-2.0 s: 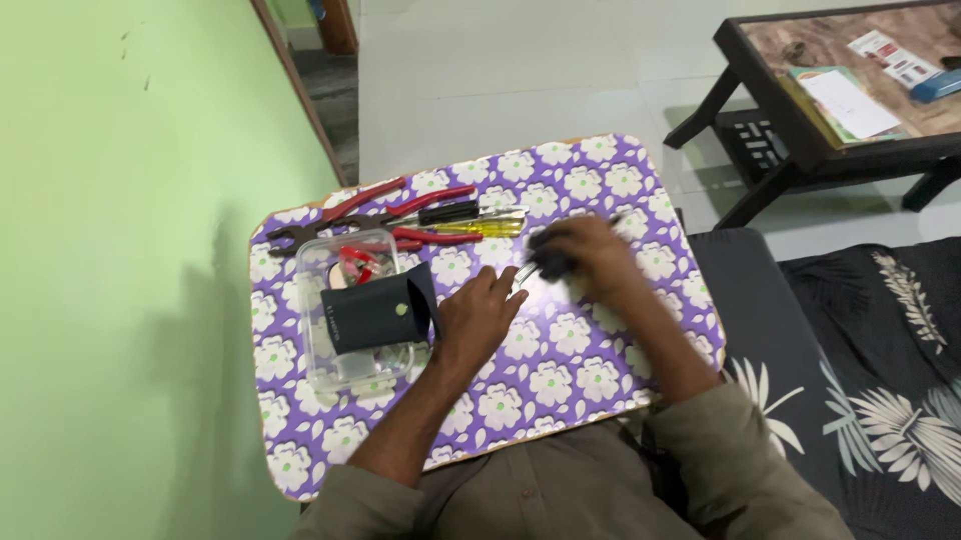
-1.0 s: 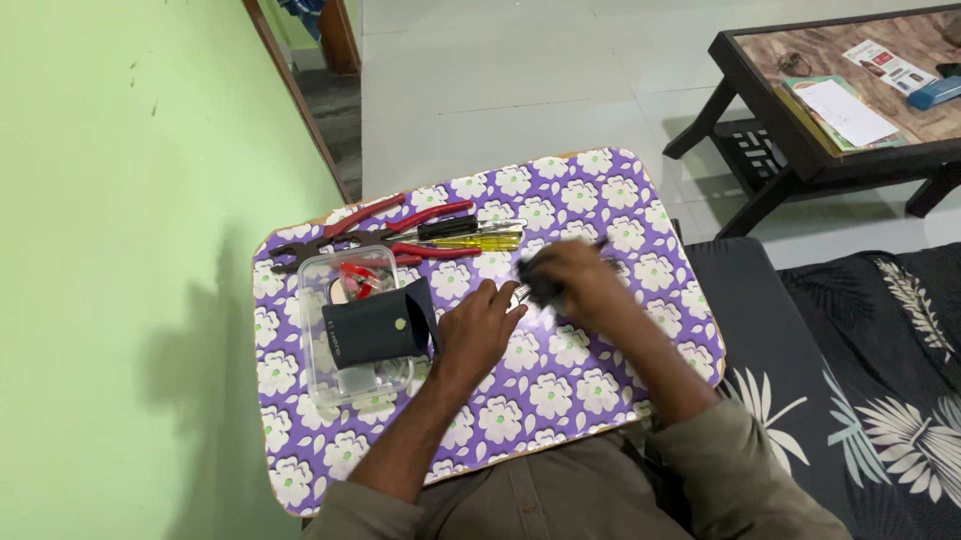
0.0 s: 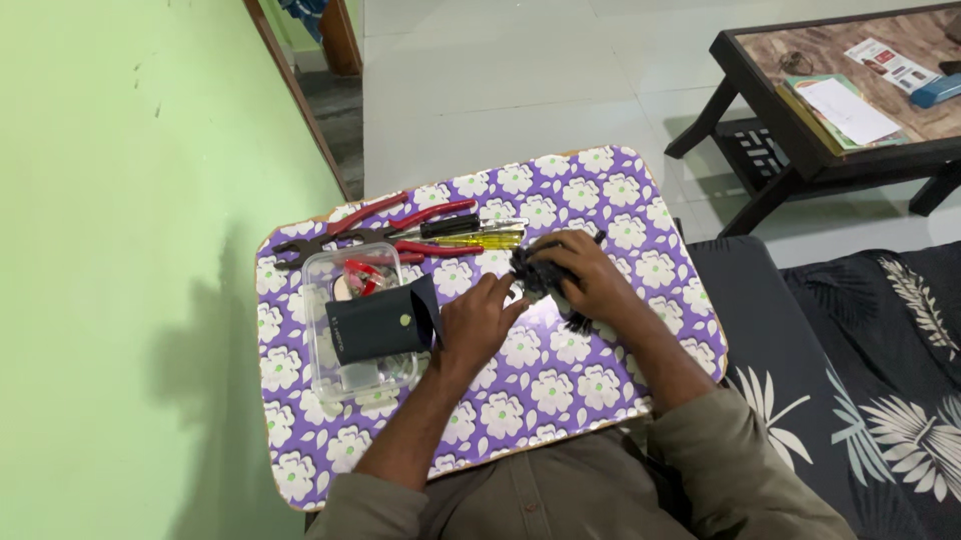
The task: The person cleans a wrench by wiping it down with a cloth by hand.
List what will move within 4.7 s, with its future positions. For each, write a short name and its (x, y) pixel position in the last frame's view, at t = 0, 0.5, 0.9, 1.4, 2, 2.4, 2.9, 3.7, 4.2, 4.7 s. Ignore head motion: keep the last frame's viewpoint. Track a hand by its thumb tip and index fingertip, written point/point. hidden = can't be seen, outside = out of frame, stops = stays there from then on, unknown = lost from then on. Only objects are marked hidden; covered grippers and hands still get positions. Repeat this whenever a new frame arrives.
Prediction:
silver wrench: (520, 283) (517, 284) (533, 281) (527, 284) (532, 280) (533, 281) (512, 304) (512, 299) (528, 281) (530, 279)
dark cleaning cloth: (544, 278) (539, 284) (558, 268) (548, 274) (557, 274) (567, 265) (529, 301) (528, 298) (554, 266) (556, 267)
right hand: (565, 278)/(536, 260) (559, 292)/(542, 277) (578, 267)/(555, 247) (570, 287)/(546, 271) (581, 281)/(549, 256) (583, 266)/(560, 248) (542, 308)/(526, 292) (542, 312)/(533, 300) (562, 279)/(562, 251) (574, 272)/(565, 252)

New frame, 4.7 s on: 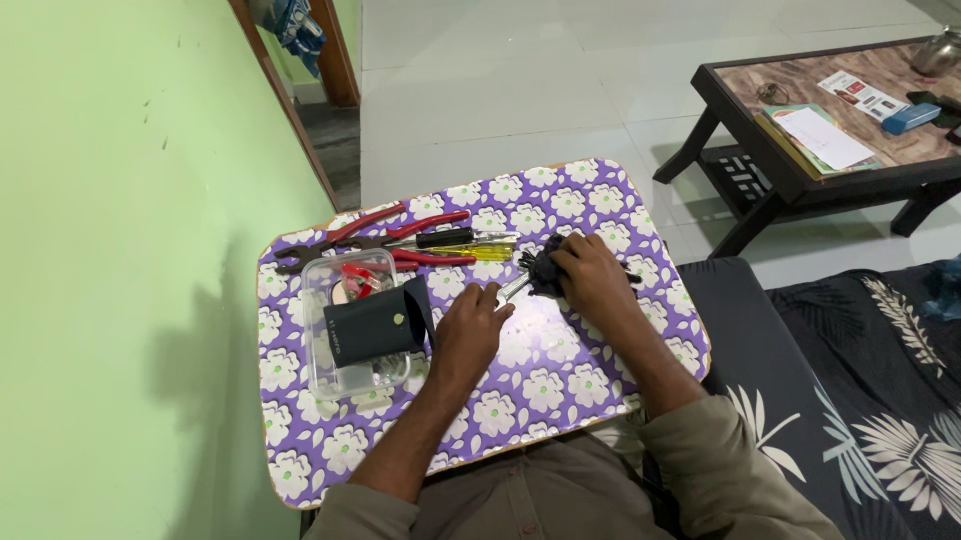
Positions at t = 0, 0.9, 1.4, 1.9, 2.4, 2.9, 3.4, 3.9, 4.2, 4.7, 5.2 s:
silver wrench: (521, 282) (500, 294) (499, 296) (520, 284) (521, 279) (521, 278) (519, 282) (503, 295) (509, 293) (512, 292) (519, 284)
dark cleaning cloth: (547, 270) (522, 288) (522, 289) (543, 267) (564, 240) (562, 243) (542, 252) (523, 286) (522, 281) (525, 279) (543, 258)
right hand: (563, 275)/(555, 256) (535, 300)/(511, 281) (533, 301)/(520, 264) (567, 278)/(541, 240) (570, 276)/(563, 264) (560, 265)/(558, 228) (556, 282)/(538, 253) (529, 315)/(515, 265) (528, 303)/(516, 278) (532, 304)/(517, 275) (540, 281)/(534, 238)

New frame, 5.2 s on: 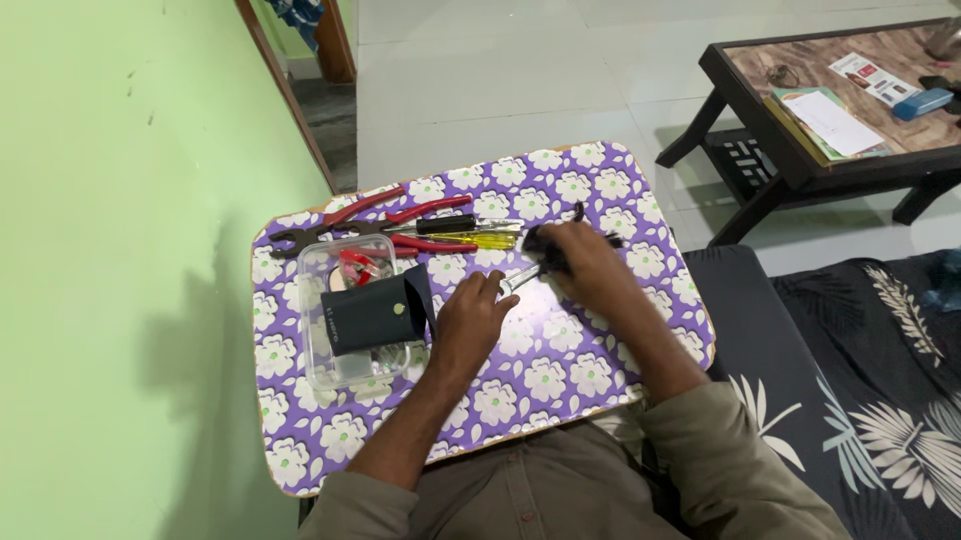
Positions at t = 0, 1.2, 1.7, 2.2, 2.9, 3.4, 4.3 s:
silver wrench: (524, 276) (530, 270) (510, 289) (518, 282) (510, 289) (527, 275) (507, 287)
dark cleaning cloth: (550, 251) (580, 239) (536, 288) (551, 279) (543, 289) (565, 264) (532, 286)
right hand: (545, 273)/(541, 229) (590, 247)/(572, 227) (545, 304)/(518, 284) (559, 285)/(528, 276) (561, 299)/(522, 290) (574, 266)/(551, 249) (539, 302)/(517, 280)

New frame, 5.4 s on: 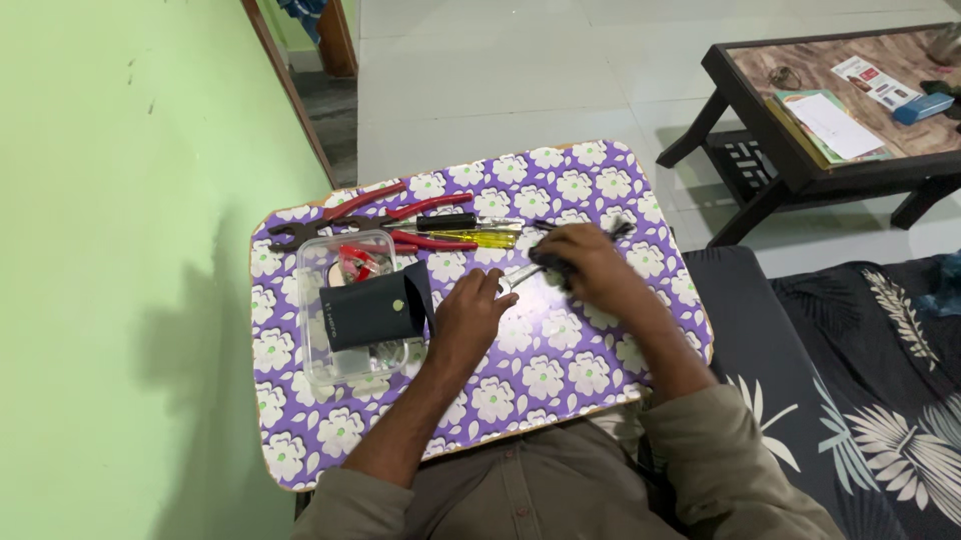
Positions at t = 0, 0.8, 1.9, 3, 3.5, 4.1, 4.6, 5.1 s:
dark cleaning cloth: (556, 261) (531, 284) (581, 252) (542, 289) (556, 283) (577, 245) (534, 278) (532, 277)
right hand: (561, 271)/(538, 252) (534, 285)/(515, 266) (582, 259)/(571, 234) (554, 289)/(532, 271) (570, 281)/(554, 265) (583, 255)/(567, 222) (540, 293)/(522, 270) (552, 284)/(522, 268)

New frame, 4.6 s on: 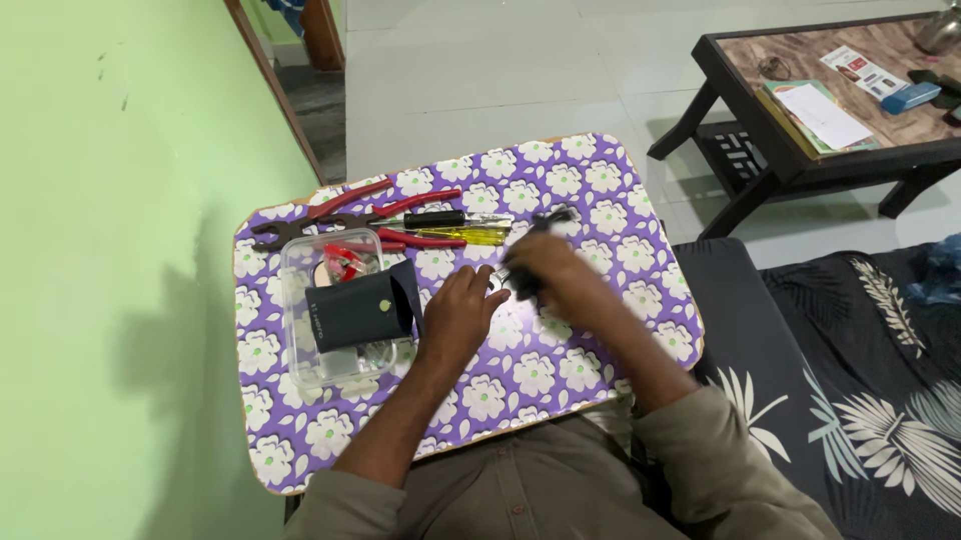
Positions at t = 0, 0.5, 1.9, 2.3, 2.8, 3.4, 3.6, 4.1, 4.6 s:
silver wrench: (499, 279) (500, 282) (496, 281) (503, 278) (490, 287) (499, 281) (518, 269) (513, 269) (497, 283)
dark cleaning cloth: (526, 276) (523, 275) (517, 282) (527, 278) (509, 291) (524, 289) (560, 257) (543, 262) (518, 288)
right hand: (532, 292)/(513, 268) (544, 282)/(513, 266) (530, 293)/(508, 274) (528, 293)/(512, 266) (521, 304)/(498, 263) (516, 298)/(507, 273) (546, 265)/(540, 234) (546, 274)/(527, 242) (534, 298)/(507, 273)

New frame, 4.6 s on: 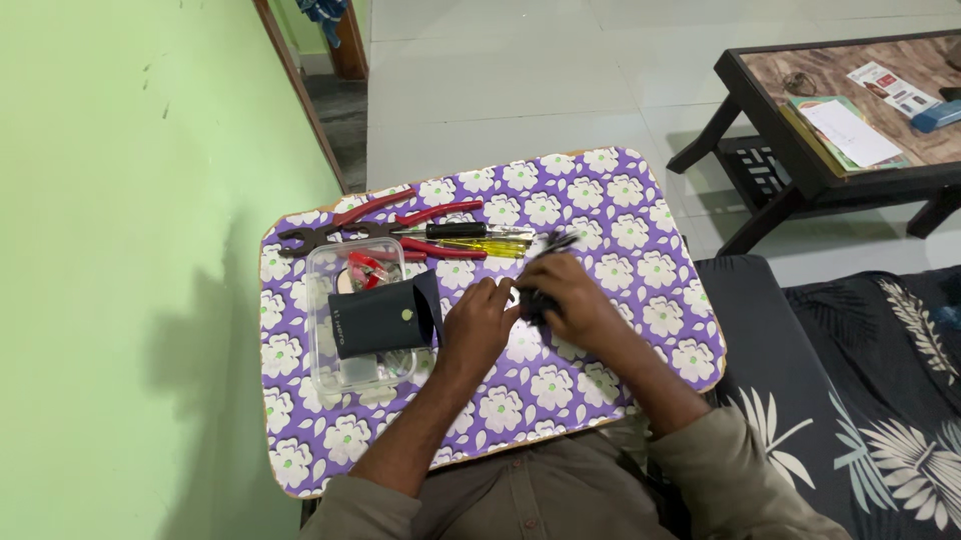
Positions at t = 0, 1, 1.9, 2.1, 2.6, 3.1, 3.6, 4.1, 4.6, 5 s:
silver wrench: (515, 294) (539, 286) (537, 283) (536, 285) (534, 287) (537, 280) (531, 268) (543, 262) (525, 289) (531, 303)
dark cleaning cloth: (536, 300) (578, 282) (577, 273) (538, 303) (566, 281) (578, 273) (545, 295) (548, 299) (550, 293) (559, 300)
left hand: (521, 313)/(511, 286) (528, 314)/(513, 288) (527, 312)/(510, 286) (521, 311)/(510, 281) (527, 312)/(510, 287) (528, 309)/(510, 285) (523, 297)/(507, 303) (523, 299)/(516, 297) (523, 298)/(514, 264) (534, 320)/(538, 287)
right hand: (552, 310)/(526, 285) (582, 285)/(570, 276) (589, 284)/(564, 251) (541, 308)/(524, 280) (578, 291)/(554, 253) (588, 282)/(569, 245) (560, 303)/(536, 269) (541, 281)/(531, 269) (571, 308)/(540, 283) (582, 307)/(547, 285)

